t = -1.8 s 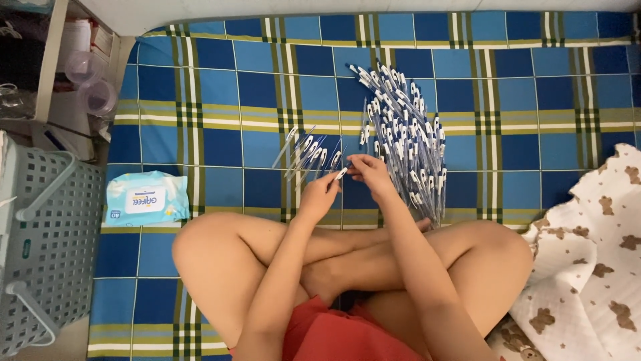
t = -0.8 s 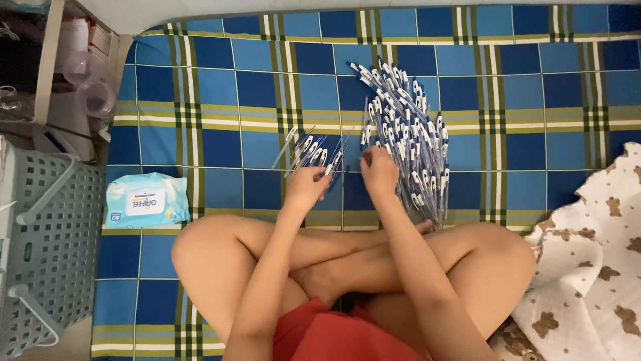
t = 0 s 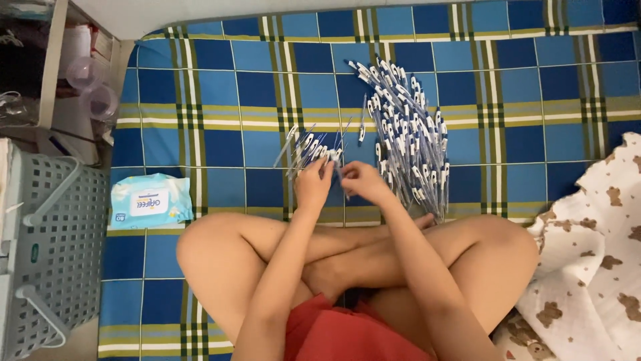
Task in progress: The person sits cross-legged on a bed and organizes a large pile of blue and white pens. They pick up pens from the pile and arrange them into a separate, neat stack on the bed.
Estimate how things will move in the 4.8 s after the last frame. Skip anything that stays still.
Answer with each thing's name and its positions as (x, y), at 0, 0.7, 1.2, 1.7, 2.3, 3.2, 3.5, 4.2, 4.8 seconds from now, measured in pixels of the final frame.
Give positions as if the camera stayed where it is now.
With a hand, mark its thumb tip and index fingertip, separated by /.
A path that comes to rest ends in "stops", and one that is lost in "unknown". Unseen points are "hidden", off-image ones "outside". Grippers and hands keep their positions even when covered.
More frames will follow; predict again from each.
clear pen with white clip: (339, 171) (338, 178) (337, 176) (325, 175) (326, 173) (310, 155) (307, 152) hidden hidden
clear pen with white clip: (362, 125) (362, 125) (362, 125) (362, 125) (360, 120) (372, 165) (362, 170) (355, 180) (352, 183)
left hand: (331, 161)/(327, 160) (341, 179)/(342, 174) (337, 179)/(342, 178) (328, 176)/(324, 173) (330, 177)/(327, 174) (319, 171)/(320, 159) (314, 161)/(316, 153) (352, 188)/(356, 183) (348, 191)/(352, 187)
right hand: (342, 184)/(341, 172) (347, 156)/(345, 161) (348, 159)/(342, 154) (362, 148)/(365, 148) (359, 134)/(366, 128) (388, 152)/(392, 157) (376, 152)/(376, 162) (369, 150)/(356, 156) (378, 132)/(372, 137)

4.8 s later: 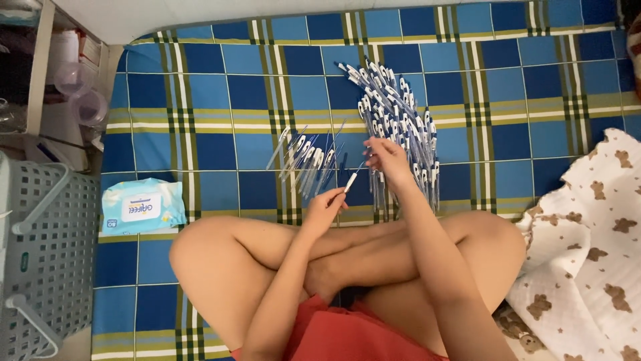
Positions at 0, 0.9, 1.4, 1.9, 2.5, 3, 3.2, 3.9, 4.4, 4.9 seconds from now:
clear pen with white clip: (347, 188) (332, 177) (329, 175) (316, 162) hidden hidden hidden hidden hidden hidden
clear pen with white clip: hidden hidden (370, 161) (362, 165) (338, 180) (337, 180) (337, 180) (330, 173) (333, 167) (309, 166)
left hand: (343, 195)/(346, 190) (333, 182)/(330, 172) (334, 181)/(332, 173) (323, 175)/(319, 165) (337, 185)/(340, 181) (335, 184)/(340, 183) (333, 183)/(340, 181) (335, 174)/(330, 173) (337, 168)/(332, 165) (312, 172)/(300, 160)
right hand: (371, 135)/(366, 141) (356, 152)/(361, 156) (367, 162)/(372, 156) (362, 159)/(366, 144) (351, 157)/(348, 162) (351, 155)/(346, 161) (351, 156)/(344, 161) (355, 149)/(362, 152) (369, 166)/(373, 164) (369, 174)/(371, 169)

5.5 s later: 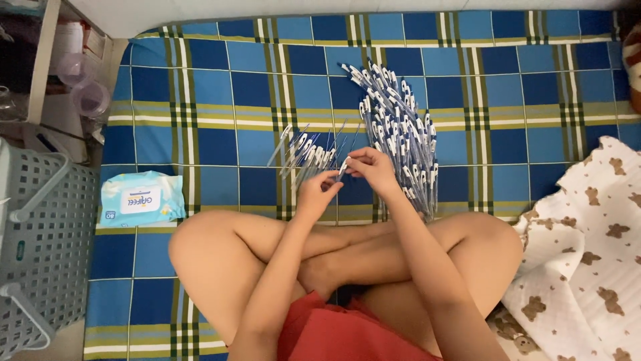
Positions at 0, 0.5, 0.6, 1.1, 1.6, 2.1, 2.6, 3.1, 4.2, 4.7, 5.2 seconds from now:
clear pen with white clip: (342, 170) (337, 166) (334, 169) (330, 164) (319, 158) (298, 158) (301, 161) hidden hidden hidden hidden
clear pen with white clip: hidden hidden hidden hidden hidden hidden hidden (377, 173) (342, 177) (344, 174) (343, 172)
left hand: (343, 184)/(340, 173) (334, 174)/(335, 169) (330, 171)/(332, 169) (319, 158)/(327, 158) (308, 158)/(313, 157) (297, 163)/(298, 161) (308, 170)/(307, 167) (315, 171)/(310, 165) (345, 188)/(344, 175) (340, 184)/(342, 176) (339, 179)/(351, 175)
right hand: (346, 160)/(347, 155) (360, 145)/(350, 150) (356, 146)/(344, 154) (348, 150)/(335, 158) (349, 159)/(343, 153) (358, 147)/(356, 146) (368, 144)/(376, 134) (374, 172)/(380, 172) (344, 158)/(349, 163) (361, 149)/(349, 151) (354, 147)/(343, 150)

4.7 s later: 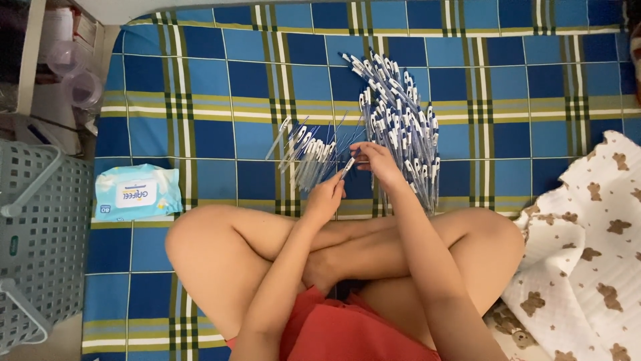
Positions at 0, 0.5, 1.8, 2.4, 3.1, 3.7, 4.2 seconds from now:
clear pen with white clip: (345, 170) (344, 168) (338, 167) (336, 168) (337, 153) hidden hidden
clear pen with white clip: hidden hidden hidden (374, 157) (369, 159) (350, 159) (345, 167)
left hand: (341, 181)/(343, 173) (340, 176)/(352, 172) (339, 175)/(340, 165) (346, 177)/(338, 169) (340, 162)/(335, 144) (349, 177)/(347, 158) (340, 182)/(342, 170)
right hand: (363, 144)/(350, 146) (356, 143)/(344, 145) (347, 155)/(352, 152) (370, 163)/(377, 156) (368, 163)/(378, 140) (349, 159)/(357, 138) (363, 141)/(361, 137)

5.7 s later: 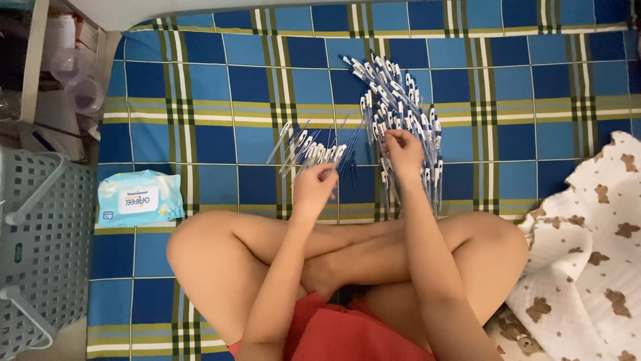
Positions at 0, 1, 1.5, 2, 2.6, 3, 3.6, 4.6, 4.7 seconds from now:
clear pen with white clip: hidden (340, 180) (338, 179) (337, 178) (333, 180) (339, 170) (300, 158) (292, 177) (292, 177)
clear pen with white clip: hidden hidden hidden hidden hidden hidden (387, 174) (354, 181) (352, 181)
left hand: (336, 175)/(334, 169) (335, 166)/(328, 157) (344, 182)/(342, 172) (338, 177)/(342, 176) (340, 180)/(338, 173) (345, 168)/(342, 163) (299, 166)/(297, 151) (352, 194)/(354, 182) (351, 193)/(352, 178)
right hand: (388, 135)/(387, 132) (336, 183)/(335, 176) (342, 163)/(344, 163) (360, 147)/(353, 147) (353, 152)/(359, 159) (370, 143)/(368, 149) (383, 175)/(389, 182) (364, 159)/(366, 162) (360, 162)/(364, 163)

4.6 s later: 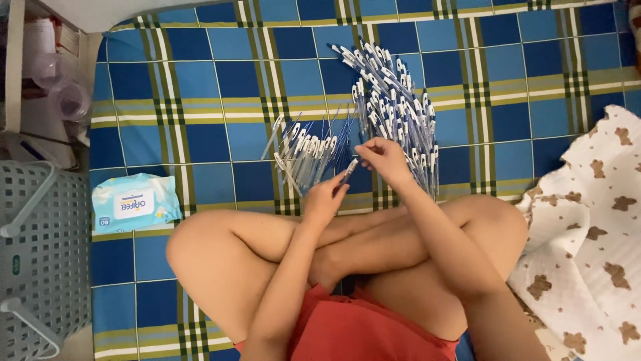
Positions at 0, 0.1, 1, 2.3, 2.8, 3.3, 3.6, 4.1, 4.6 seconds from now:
clear pen with white clip: (349, 171) (346, 171) (347, 172) (335, 173) stops
clear pen with white clip: hidden hidden hidden hidden (378, 150) (342, 182) (346, 183) (339, 176) (339, 176)
left hand: (347, 185)/(348, 172) (346, 183)/(346, 168) (343, 182)/(347, 173) (336, 182)/(330, 166) (337, 189)/(331, 179) (346, 188)/(342, 182) (346, 193)/(349, 187) (339, 178)/(334, 166) (338, 186)/(329, 170)
right hand: (357, 149)/(359, 151) (353, 151)/(357, 153) (362, 137)/(355, 133) (385, 157)/(385, 161) (379, 156)/(378, 149) (339, 159)/(339, 163) (366, 132)/(355, 135) (357, 141)/(355, 139) (383, 158)/(383, 158)

